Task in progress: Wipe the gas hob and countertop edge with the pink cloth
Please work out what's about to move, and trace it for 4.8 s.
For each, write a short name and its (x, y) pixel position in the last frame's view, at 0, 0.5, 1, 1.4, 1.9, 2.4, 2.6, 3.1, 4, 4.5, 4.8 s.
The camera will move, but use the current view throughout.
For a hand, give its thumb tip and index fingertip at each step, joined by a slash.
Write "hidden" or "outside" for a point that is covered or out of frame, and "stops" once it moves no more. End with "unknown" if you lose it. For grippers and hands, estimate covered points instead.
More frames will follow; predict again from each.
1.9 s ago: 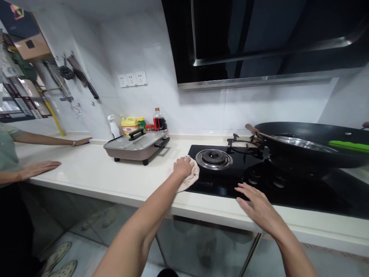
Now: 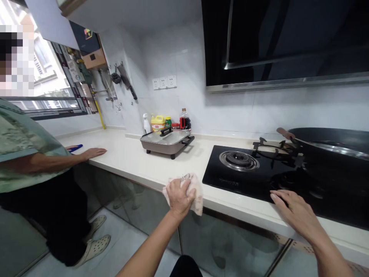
pale pink cloth with purple band: (186, 192) (267, 221) (242, 211) (168, 188) (157, 184) (214, 200) (244, 209) (263, 206) (250, 212) (250, 211) (247, 211)
left hand: (192, 188)/(190, 180) (282, 241)/(284, 215) (250, 222)/(255, 214) (172, 200)/(172, 186) (160, 192)/(163, 177) (217, 218)/(221, 196) (250, 229)/(257, 206) (274, 230)/(279, 213) (227, 209)/(232, 207) (226, 204)/(228, 198) (220, 187)/(222, 182)
right hand: (273, 196)/(269, 194) (281, 194)/(272, 195) (281, 194)/(272, 195) (280, 197)/(273, 196) (275, 196)/(268, 195) (274, 196)/(268, 195) (276, 194)/(268, 194) (270, 215)/(268, 198) (257, 224)/(262, 206) (254, 223)/(259, 205) (256, 223)/(257, 205)

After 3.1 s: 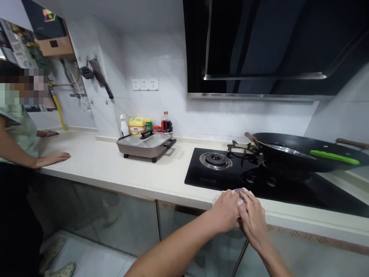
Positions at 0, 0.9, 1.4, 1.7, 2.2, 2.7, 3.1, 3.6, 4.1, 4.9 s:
pale pink cloth with purple band: (236, 200) (227, 207) (226, 206) (224, 207) (227, 208) (225, 206) (285, 218) (238, 211) (239, 210) (340, 221)
left hand: (245, 219)/(248, 204) (208, 207)/(212, 204) (207, 202)/(208, 196) (201, 188)/(203, 182) (205, 192)/(206, 185) (202, 189)/(207, 184) (203, 189)/(206, 183) stops
right hand: (242, 206)/(240, 192) (232, 217)/(235, 200) (230, 216)/(233, 200) (231, 216)/(232, 200) (225, 216)/(222, 195) (223, 217)/(222, 197) (289, 230)/(281, 208) (232, 222)/(228, 197) (238, 218)/(231, 200) (347, 207)/(337, 193)

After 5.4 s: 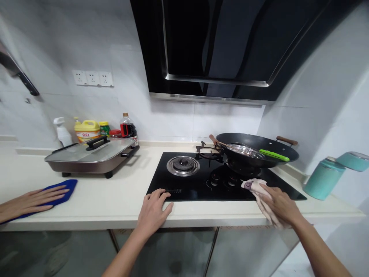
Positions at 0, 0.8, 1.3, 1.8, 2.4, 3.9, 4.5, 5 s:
pale pink cloth with purple band: (264, 201) (245, 198) (179, 199) (193, 180) (216, 171) hidden (243, 184) (230, 201)
left hand: (168, 202)/(170, 196) (169, 202)/(170, 196) (164, 202)/(166, 197) (155, 201)/(156, 197) stops
right hand: (261, 194)/(260, 186) (241, 190)/(244, 190) (171, 198)/(169, 191) (191, 174)/(192, 171) (214, 165)/(218, 163) unknown

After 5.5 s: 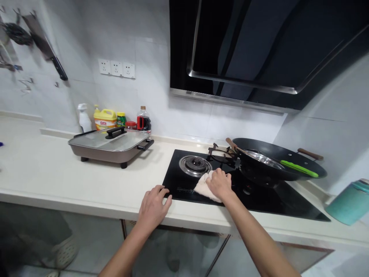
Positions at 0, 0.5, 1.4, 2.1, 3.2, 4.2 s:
pale pink cloth with purple band: (208, 187) (222, 174) (195, 186) (220, 201) hidden (243, 180)
right hand: (209, 178)/(213, 177) (224, 171)/(228, 169) (185, 187)/(190, 175) (214, 203)/(212, 185) unknown

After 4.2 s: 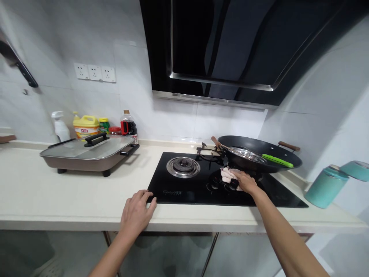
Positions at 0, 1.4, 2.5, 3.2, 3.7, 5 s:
pale pink cloth with purple band: (231, 177) (213, 176) (203, 169) (199, 179) (196, 184) (239, 209)
right hand: (235, 178)/(230, 172) (217, 180)/(220, 180) (200, 175)/(204, 173) (189, 168)/(198, 166) (187, 179)/(194, 176) (238, 200)/(234, 195)

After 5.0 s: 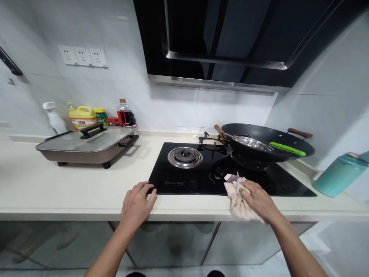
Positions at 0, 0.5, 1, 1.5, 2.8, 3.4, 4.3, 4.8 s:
pale pink cloth with purple band: (242, 199) (252, 185) (247, 174) (249, 191) (231, 195) (255, 187) (207, 196) (201, 166)
right hand: (241, 189)/(237, 184) (249, 176)/(244, 175) (243, 168)/(240, 167) (246, 181)/(240, 179) (228, 184)/(223, 182) (252, 176)/(252, 168) (204, 186)/(202, 181) (203, 153)/(203, 149)

